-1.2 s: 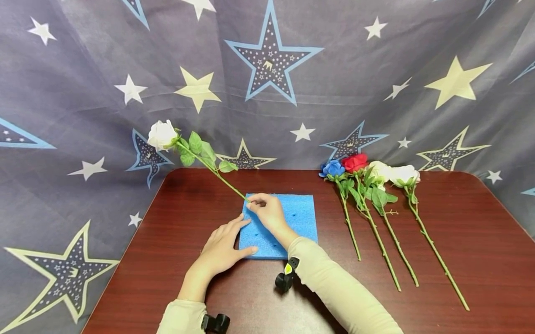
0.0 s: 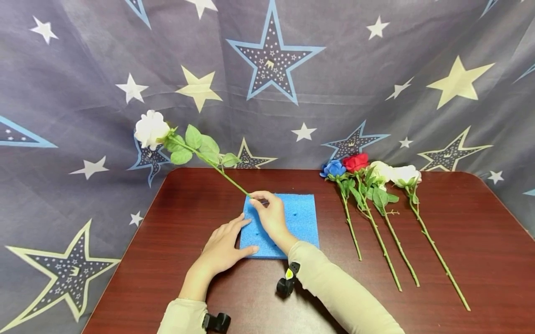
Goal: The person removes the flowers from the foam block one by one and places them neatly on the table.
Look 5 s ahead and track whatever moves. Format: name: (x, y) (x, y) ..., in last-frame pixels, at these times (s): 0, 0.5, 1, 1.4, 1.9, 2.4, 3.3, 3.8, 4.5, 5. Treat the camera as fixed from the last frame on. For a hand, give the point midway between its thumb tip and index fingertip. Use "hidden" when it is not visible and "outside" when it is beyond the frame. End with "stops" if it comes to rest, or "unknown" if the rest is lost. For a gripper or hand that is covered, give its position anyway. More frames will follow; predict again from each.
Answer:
white rose with long leafy stem: (196, 152) (203, 151) (205, 160) (215, 163) (227, 178) (246, 184) (278, 188) (300, 186) (331, 184) (357, 182)
right hand: (245, 197) (252, 200) (261, 209) (270, 215) (287, 226) (304, 232) (336, 234) (358, 235) (387, 235) (409, 237)

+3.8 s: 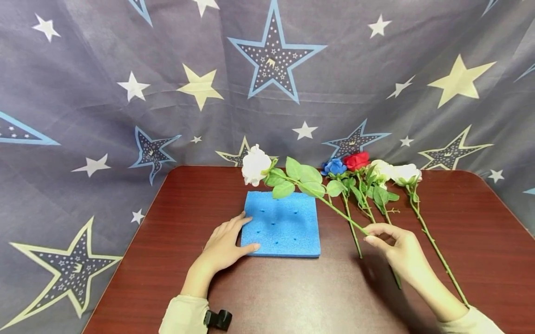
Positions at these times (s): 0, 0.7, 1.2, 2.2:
white rose with long leafy stem: (301, 185) (332, 182) (358, 181) (393, 181)
right hand: (358, 233) (387, 234) (409, 236) (430, 247)

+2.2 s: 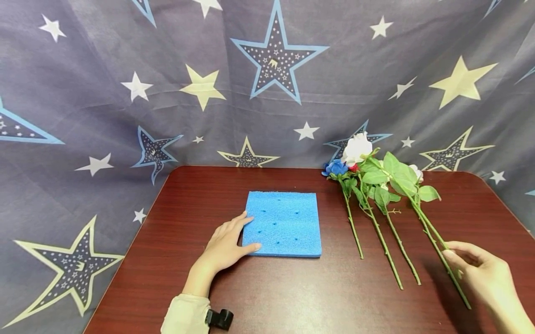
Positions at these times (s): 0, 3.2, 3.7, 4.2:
white rose with long leafy stem: (395, 182) hidden hidden (462, 219)

